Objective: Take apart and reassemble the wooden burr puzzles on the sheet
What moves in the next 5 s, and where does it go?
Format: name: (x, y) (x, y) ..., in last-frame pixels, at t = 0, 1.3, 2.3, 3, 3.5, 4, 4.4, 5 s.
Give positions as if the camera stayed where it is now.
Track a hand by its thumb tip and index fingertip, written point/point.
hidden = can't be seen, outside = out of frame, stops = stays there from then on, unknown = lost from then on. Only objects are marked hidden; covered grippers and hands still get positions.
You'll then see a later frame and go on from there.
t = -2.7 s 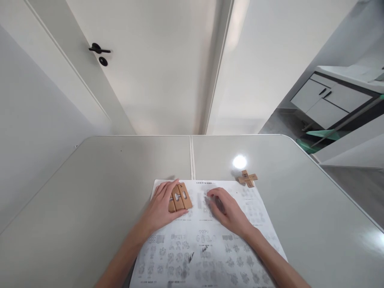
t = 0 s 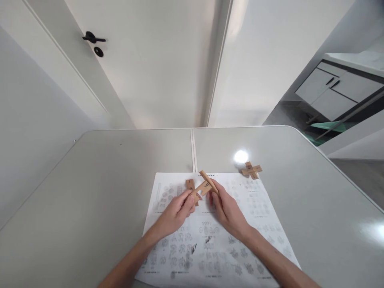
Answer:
flat notched wooden slat marked 3: (201, 189) (200, 192) (204, 189) (204, 187) (166, 167) (183, 173) (187, 176) (197, 184)
flat notched wooden slat: (190, 186) (190, 186) (190, 186) (190, 186) (190, 186) (195, 203) (207, 202) (211, 200)
flat slotted wooden slat: (209, 181) (204, 186) (200, 192) (199, 196) (166, 173) (183, 182) (186, 184) (194, 193)
left hand: (194, 195)/(195, 207) (195, 197)/(193, 209) (199, 199)/(200, 210) (198, 200)/(203, 207) (169, 177)/(175, 181) (187, 187)/(191, 193) (189, 190)/(194, 196) (200, 199)/(205, 205)
right hand: (215, 194)/(207, 180) (213, 203)/(204, 183) (212, 205)/(200, 189) (212, 207)/(202, 196) (205, 208)/(199, 193) (200, 212)/(198, 205) (204, 210)/(207, 193) (215, 208)/(209, 184)

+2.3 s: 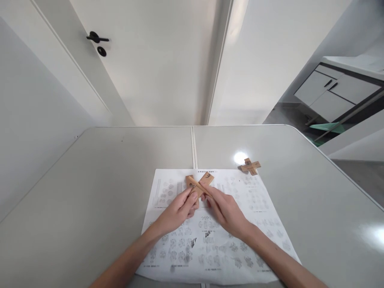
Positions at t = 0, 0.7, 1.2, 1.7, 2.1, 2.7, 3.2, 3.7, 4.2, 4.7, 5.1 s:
flat notched wooden slat marked 3: (204, 182) (204, 180) (166, 161) (183, 167) (186, 170) (196, 177) (200, 185) (202, 188) (202, 188) (204, 187) (206, 187)
flat notched wooden slat: (189, 181) (189, 181) (189, 181) (195, 193) (207, 192) (210, 187) (206, 196) (205, 199) (204, 199) (205, 199) (208, 199)
flat slotted wooden slat: (199, 186) (199, 189) (166, 166) (183, 175) (186, 178) (193, 186) (195, 195) (196, 197) (197, 197) (197, 195) (199, 194)
left hand: (198, 192)/(200, 203) (198, 192)/(202, 200) (170, 170)/(175, 175) (186, 180)/(190, 187) (189, 183)/(193, 190) (199, 192)/(204, 198) (203, 201)/(203, 218) (203, 204)/(200, 220) (204, 205)/(200, 222) (204, 205)/(198, 220) (207, 206)/(201, 220)
right hand: (212, 199)/(199, 182) (211, 200)/(201, 188) (204, 201)/(198, 186) (199, 206)/(197, 199) (204, 204)/(206, 187) (215, 199)/(209, 177) (207, 210)/(205, 181) (205, 214)/(204, 182) (204, 212)/(205, 183) (204, 212)/(207, 183) (208, 208)/(209, 180)

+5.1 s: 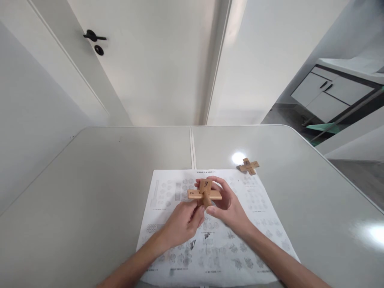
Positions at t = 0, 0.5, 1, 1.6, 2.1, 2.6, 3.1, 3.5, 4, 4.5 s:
flat notched wooden slat marked 3: (205, 188) (210, 189) (222, 173) (233, 167) stops
left hand: (206, 207)/(200, 221) (203, 201)/(200, 215) (200, 194)/(204, 202) (203, 199)/(204, 210) (203, 201)/(204, 211) (202, 197)/(202, 208) (194, 187)/(196, 197) (193, 186)/(195, 196) (185, 181)/(187, 190) (185, 181)/(187, 189)
right hand: (207, 209)/(208, 180) (210, 196)/(208, 179) (219, 179)/(224, 167) (225, 174)/(238, 160) (223, 173)/(236, 161) (225, 180)/(221, 180) (261, 163)/(261, 174) (270, 163)/(280, 173) (265, 160)/(274, 172) (257, 156)/(259, 161)

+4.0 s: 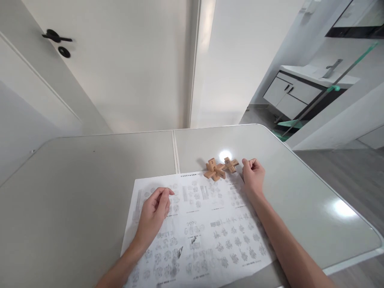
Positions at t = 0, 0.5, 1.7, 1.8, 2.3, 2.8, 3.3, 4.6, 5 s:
light wooden block burr puzzle: (230, 165) (231, 163) (194, 190) (186, 197) (179, 204) (182, 210) stops
left hand: (168, 190)/(171, 198) (167, 190)/(170, 197) (178, 203)/(177, 187) (186, 215)/(179, 185) (190, 215)/(183, 189) (193, 226)/(189, 195) stops
right hand: (243, 160)/(251, 170) (235, 157)/(238, 161) (204, 193)/(201, 187) (196, 202)/(193, 195) (186, 208)/(188, 211) (189, 216)/(191, 223) (186, 214)/(188, 209) (189, 227)/(180, 205) (191, 223)/(182, 214)

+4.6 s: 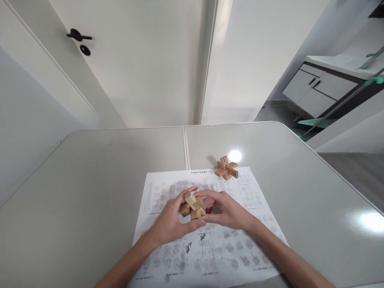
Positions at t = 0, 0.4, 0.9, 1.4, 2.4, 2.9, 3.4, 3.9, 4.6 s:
light wooden block burr puzzle: (194, 206) (193, 206) (190, 202) (190, 199) (201, 180) (196, 191) hidden hidden hidden
light C-shaped wooden block: hidden hidden hidden hidden (193, 182) (187, 193) (156, 181) (149, 191) (152, 188)
light notched wooden block: hidden hidden hidden hidden hidden hidden (186, 193) (169, 184) (167, 183)
left hand: (204, 220)/(199, 187) (203, 222)/(200, 189) (201, 214)/(192, 185) (197, 208)/(194, 188) (170, 182)/(162, 168) (187, 197)/(187, 202) (154, 190)/(150, 197) (153, 195)/(143, 209) (197, 200)/(189, 212)
right hand: (199, 222)/(190, 200) (201, 218)/(192, 209) (200, 205)/(190, 199) (198, 202)/(190, 196) (207, 186)/(203, 190) (200, 196)/(196, 198) (192, 201)/(191, 204) (171, 188)/(173, 190) (228, 172)/(233, 174)

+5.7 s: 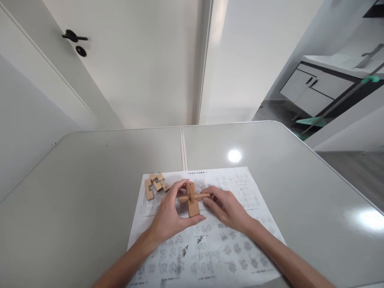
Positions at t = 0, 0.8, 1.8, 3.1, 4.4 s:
left hand: (203, 216)/(191, 182) (205, 219)/(195, 184) (209, 228)/(192, 183) (203, 219)/(195, 184) (205, 219)/(196, 186)

